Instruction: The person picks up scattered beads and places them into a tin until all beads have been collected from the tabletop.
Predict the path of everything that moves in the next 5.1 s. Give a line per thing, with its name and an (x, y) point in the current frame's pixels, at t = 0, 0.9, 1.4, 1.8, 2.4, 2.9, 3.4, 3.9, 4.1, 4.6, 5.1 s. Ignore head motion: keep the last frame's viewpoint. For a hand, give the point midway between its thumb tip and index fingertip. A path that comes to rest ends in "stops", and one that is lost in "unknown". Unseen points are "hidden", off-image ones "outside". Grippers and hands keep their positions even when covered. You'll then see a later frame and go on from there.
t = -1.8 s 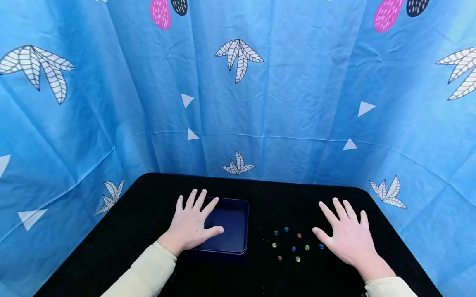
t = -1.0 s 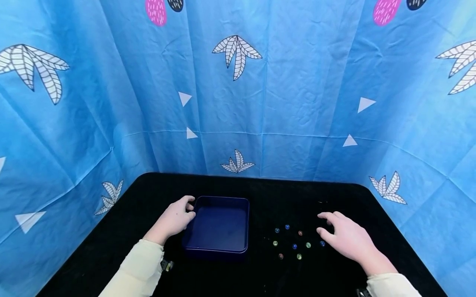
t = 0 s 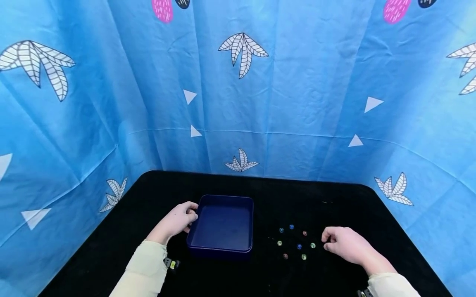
blue glass marble: hidden (315, 216) (282, 204) (255, 200) (229, 222) stops
right hand: (323, 247) (312, 218) (278, 205) (249, 200) (226, 195) (232, 194) (253, 198) (278, 212) (289, 215) (300, 221) (303, 227)

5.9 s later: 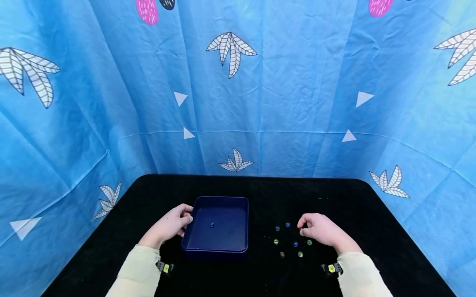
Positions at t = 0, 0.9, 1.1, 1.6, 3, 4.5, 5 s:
red glass marble: (300, 229) (300, 225) (300, 224) (297, 219) (240, 205) (219, 223) (219, 223)
right hand: (297, 232) (297, 226) (297, 226) (294, 221) (237, 206) (211, 209) (225, 207)

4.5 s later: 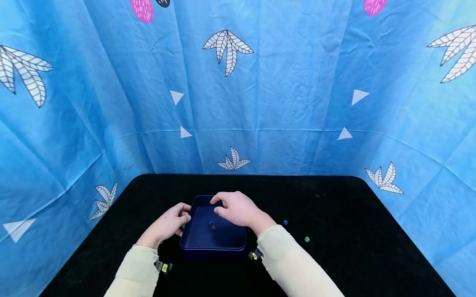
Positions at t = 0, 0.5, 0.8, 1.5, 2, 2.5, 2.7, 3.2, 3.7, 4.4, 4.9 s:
blue glass marble: (286, 222) (286, 222) (286, 222) (286, 222) (286, 222) (286, 222) (286, 222) (285, 223) (285, 223) (285, 218) (281, 208)
right hand: (210, 208) (223, 206) (237, 206) (267, 206) (282, 208) (281, 222) (282, 223) (282, 224) (283, 225) (282, 220) (278, 210)

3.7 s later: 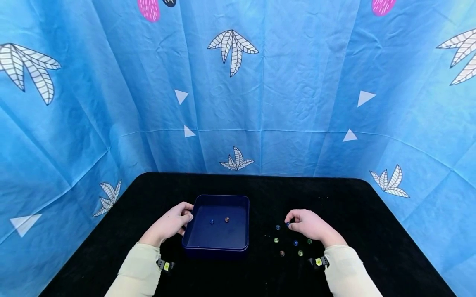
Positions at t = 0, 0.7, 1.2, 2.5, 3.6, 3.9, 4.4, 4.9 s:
blue glass marble: (288, 224) (288, 219) (284, 209) (225, 191) (227, 223) stops
right hand: (286, 227) (285, 221) (281, 211) (221, 193) (228, 193) (240, 196) (270, 207) (293, 225)

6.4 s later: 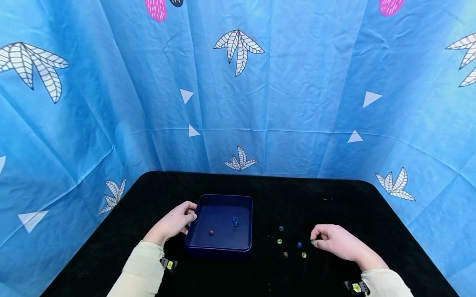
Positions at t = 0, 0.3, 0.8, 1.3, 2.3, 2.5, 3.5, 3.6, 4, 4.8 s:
green glass marble: (314, 243) (314, 239) (307, 228) (283, 216) (230, 202) (224, 228) stops
right hand: (311, 244) (310, 240) (304, 229) (280, 218) (226, 202) (227, 200) (260, 205) (263, 206) (275, 214) (296, 236)

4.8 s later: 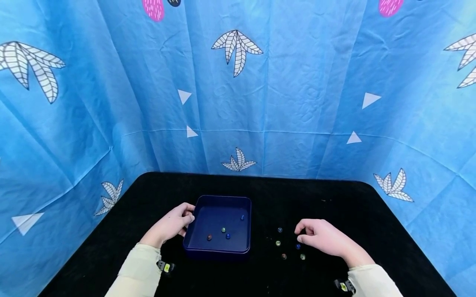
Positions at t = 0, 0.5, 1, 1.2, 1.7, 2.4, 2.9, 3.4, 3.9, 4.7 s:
blue glass marble: (298, 246) (298, 246) (298, 246) (298, 248) (299, 248) (285, 224) (260, 213) (238, 208) (223, 200) (212, 225)
right hand: (295, 238) (295, 245) (296, 249) (294, 250) (295, 250) (280, 226) (255, 215) (233, 210) (218, 202) (216, 201)

